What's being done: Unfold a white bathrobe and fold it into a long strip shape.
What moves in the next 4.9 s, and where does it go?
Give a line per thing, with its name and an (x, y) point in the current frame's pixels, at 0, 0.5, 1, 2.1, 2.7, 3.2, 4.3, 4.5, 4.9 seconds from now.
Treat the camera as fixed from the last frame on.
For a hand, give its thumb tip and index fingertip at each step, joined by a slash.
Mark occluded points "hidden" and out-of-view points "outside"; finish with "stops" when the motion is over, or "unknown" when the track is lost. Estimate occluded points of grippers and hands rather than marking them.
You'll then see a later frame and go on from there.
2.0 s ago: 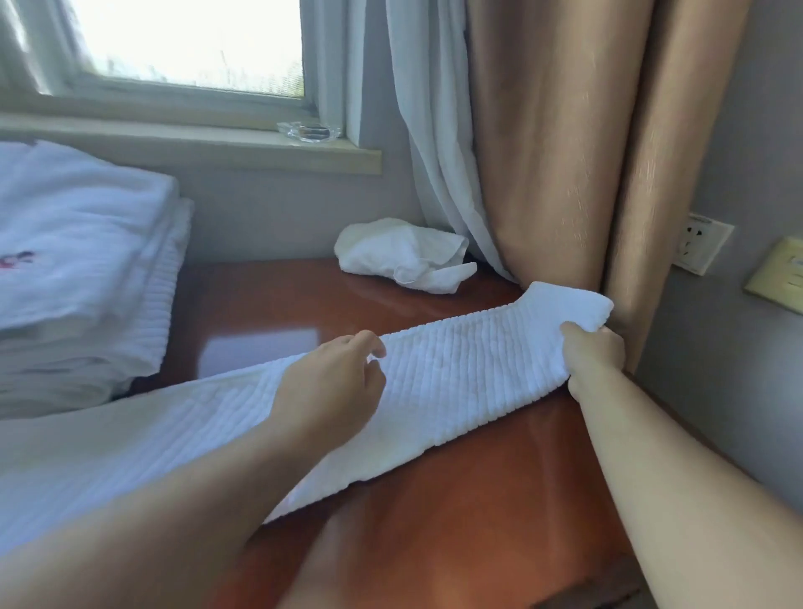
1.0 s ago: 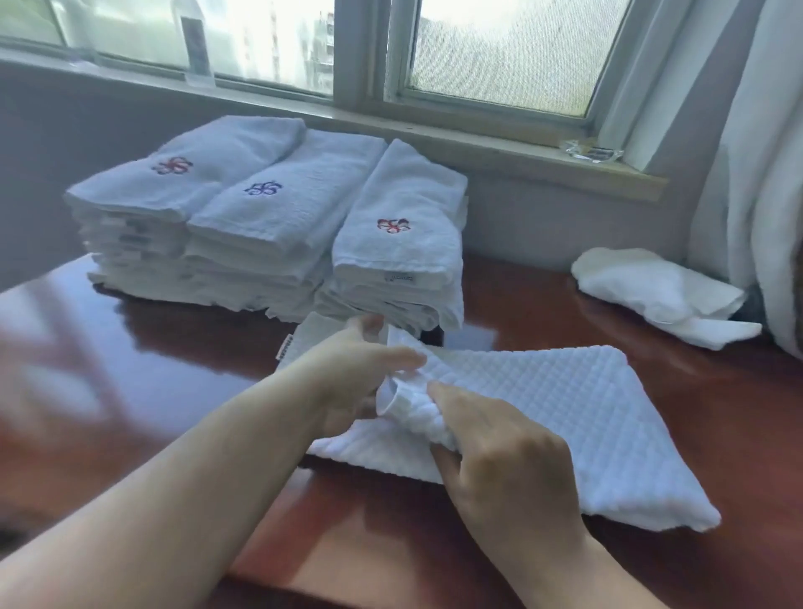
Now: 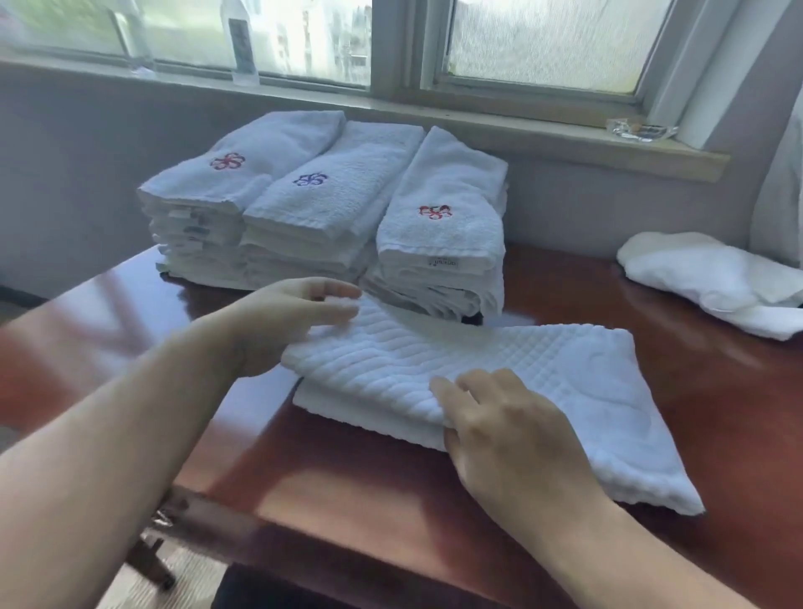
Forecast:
white quilted towel: (483, 364) (481, 397) (481, 397) (470, 428) (517, 407) (414, 211) (340, 161) stops
left hand: (363, 326)/(367, 304) (417, 325)/(426, 303) (461, 383)/(463, 341) (394, 375)/(378, 329) (448, 357)/(442, 379) (344, 163)/(358, 184) (285, 148)/(278, 172) (314, 127)/(304, 118) (344, 173)/(321, 145)
right hand: (471, 437)/(454, 411) (532, 355)/(538, 346) (599, 380)/(638, 378) (524, 432)/(539, 400) (619, 352)/(590, 328) (519, 116)/(467, 119) (400, 143)/(399, 150) (405, 136)/(403, 130) (394, 160)/(383, 166)

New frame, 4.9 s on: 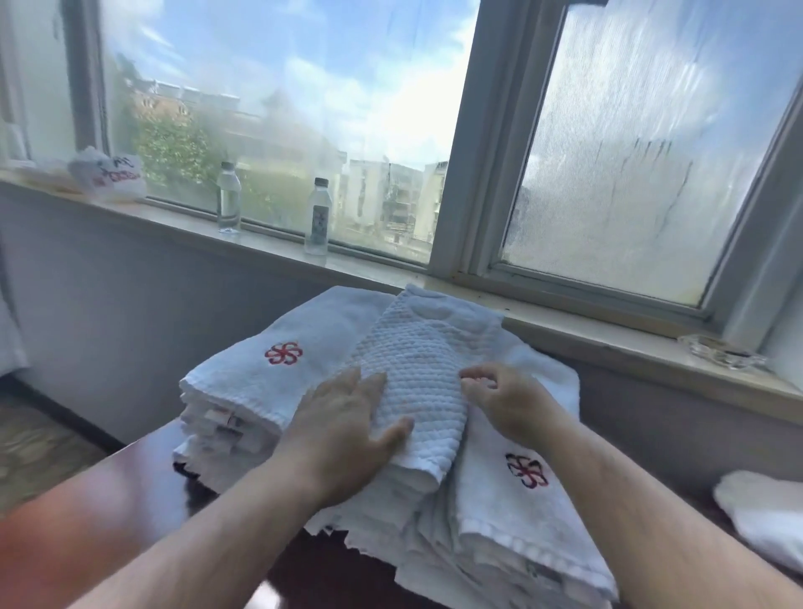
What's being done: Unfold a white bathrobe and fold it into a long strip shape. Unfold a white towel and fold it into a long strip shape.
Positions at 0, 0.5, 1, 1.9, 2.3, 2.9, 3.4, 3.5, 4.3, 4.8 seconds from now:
white towel with red flower: (765, 515) (765, 515) (765, 515) outside outside outside outside (703, 607) outside outside
left hand: (412, 409)/(386, 359) outside/(799, 592) outside outside outside outside outside (744, 546)/(800, 581) outside outside
right hand: (462, 379)/(450, 385) outside outside outside outside outside outside outside outside outside

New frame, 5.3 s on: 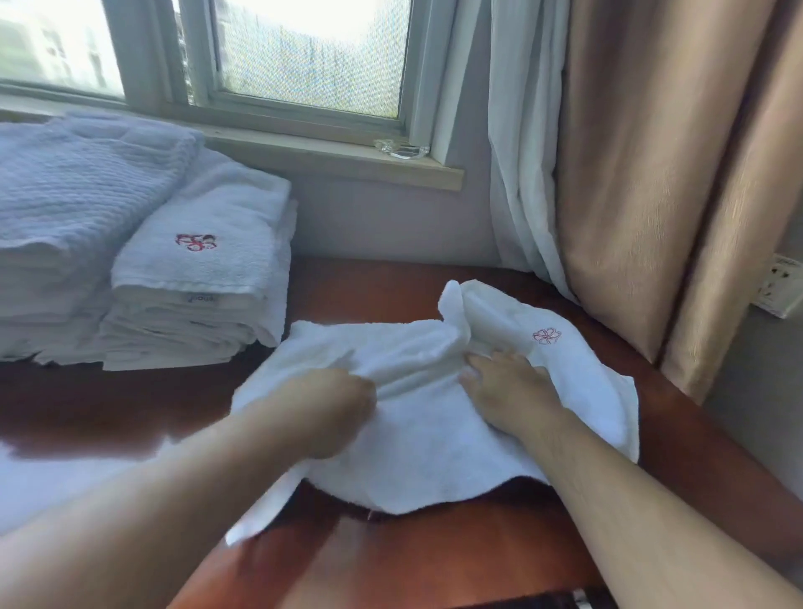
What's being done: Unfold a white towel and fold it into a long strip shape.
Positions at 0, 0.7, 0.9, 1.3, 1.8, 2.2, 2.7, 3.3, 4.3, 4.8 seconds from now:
white towel with red flower: (433, 402) (409, 434) (408, 439) (395, 454) (391, 468) (388, 489) (369, 499) (372, 495) (379, 492) (392, 490)
left hand: (364, 406)/(361, 403) (370, 420)/(359, 395) (371, 438)/(371, 399) (324, 420)/(290, 386) (334, 411)/(287, 353) (340, 434)/(358, 413) (455, 442)/(450, 394) (442, 438)/(441, 389) (439, 441)/(437, 388) (444, 443)/(444, 391)
right hand: (467, 368)/(464, 361) (452, 368)/(436, 351) (439, 361)/(425, 344) (423, 362)/(414, 337) (413, 377)/(437, 352) (424, 378)/(416, 379) (585, 409)/(596, 447) (625, 418)/(651, 404) (661, 394)/(699, 399) (518, 372)/(524, 385)

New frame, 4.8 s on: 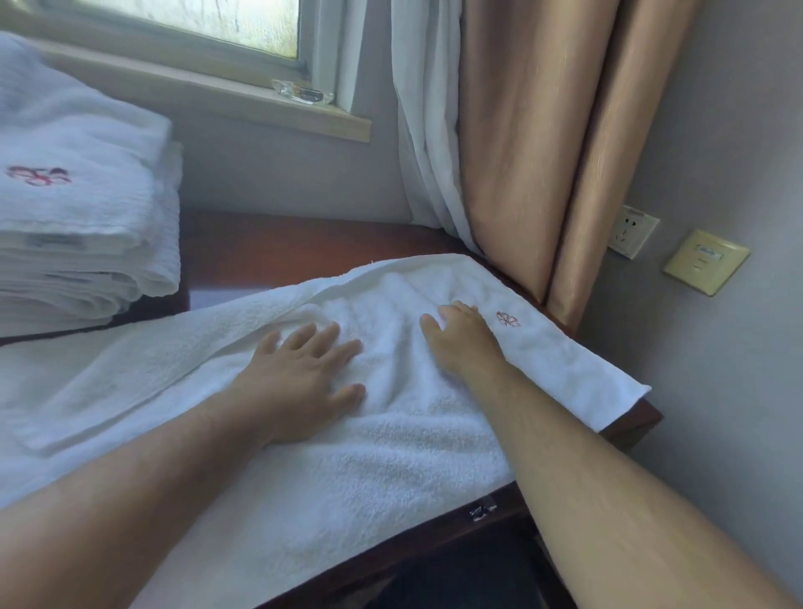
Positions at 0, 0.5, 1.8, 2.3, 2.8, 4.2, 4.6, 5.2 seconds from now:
white towel with red flower: (314, 433) (312, 418) (293, 435) (351, 418) (366, 410) (378, 421) (368, 417) (293, 444)
left hand: (362, 382)/(361, 337) (222, 341)/(239, 298) (138, 390)/(181, 361) (322, 342)/(337, 335) (365, 364)/(362, 359) (392, 377)/(371, 389) (395, 383)/(379, 391) (34, 431)/(58, 360)
right hand: (429, 313)/(436, 328) (398, 264)/(419, 285) (430, 279)/(431, 269) (507, 277)/(505, 285) (561, 311)/(564, 313) (560, 342)/(567, 343) (506, 314)/(498, 301) (191, 395)/(209, 347)

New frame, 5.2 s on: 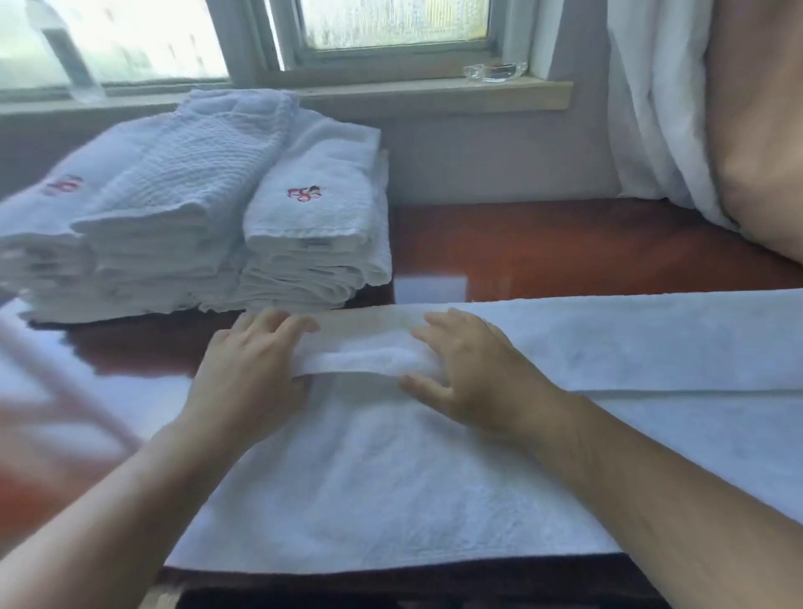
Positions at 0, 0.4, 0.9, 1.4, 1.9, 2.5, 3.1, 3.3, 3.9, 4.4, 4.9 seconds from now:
white towel with red flower: (483, 433) (457, 436) (448, 434) (453, 429) (450, 433) (500, 434) (489, 360) (479, 350) (476, 355) (558, 352) (559, 348)
left hand: (301, 386)/(313, 334) (247, 381)/(272, 383) (218, 327)/(209, 331) (253, 330)/(247, 299) (272, 410)/(297, 390) (262, 484)/(283, 471) (298, 333)/(256, 339) (298, 334)/(299, 310) (596, 344)/(590, 307) (643, 305)/(593, 307) (628, 296)/(580, 302)
right hand: (401, 375)/(412, 332) (406, 380)/(403, 382) (359, 373)/(389, 396) (327, 397)/(320, 354) (357, 396)/(349, 395) (423, 524)/(440, 522) (439, 319)/(467, 327) (435, 318)/(451, 326) (699, 396)/(685, 347) outside outside

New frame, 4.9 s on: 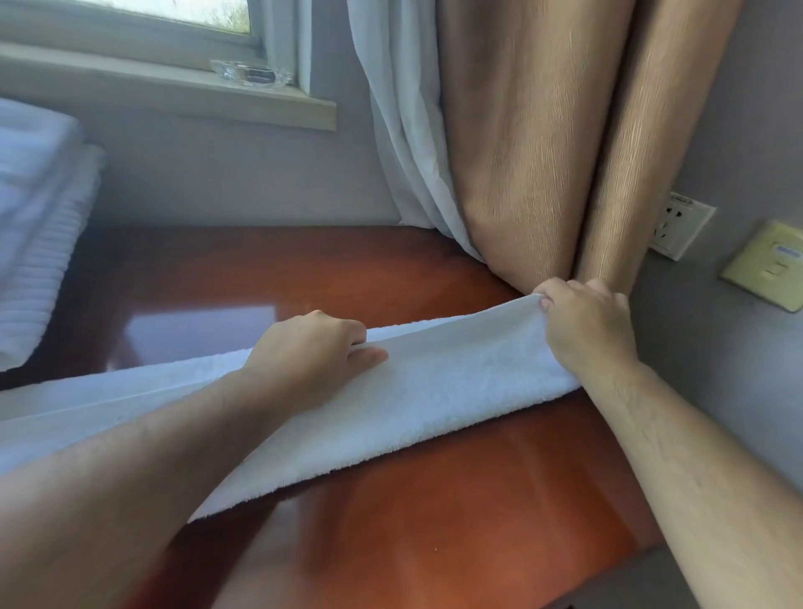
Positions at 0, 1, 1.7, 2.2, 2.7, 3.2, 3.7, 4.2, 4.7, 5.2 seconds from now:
white towel with red flower: (320, 408) (244, 422) (216, 435) (228, 449) (64, 573) (242, 493) (289, 452) (386, 412) (362, 425) (362, 425)
left hand: (381, 344)/(336, 355) outside outside outside outside (306, 277)/(320, 313) (176, 401)/(206, 349) (349, 449)/(355, 377) (320, 440)/(349, 388) (200, 476)/(226, 406)
right hand: (552, 295)/(539, 301) (61, 477)/(108, 431) (63, 481)/(98, 413) (36, 511)/(68, 436) outside (384, 318)/(296, 352) (392, 348)/(391, 365) (498, 353)/(507, 362) (401, 360)/(416, 329) (288, 453)/(268, 449)

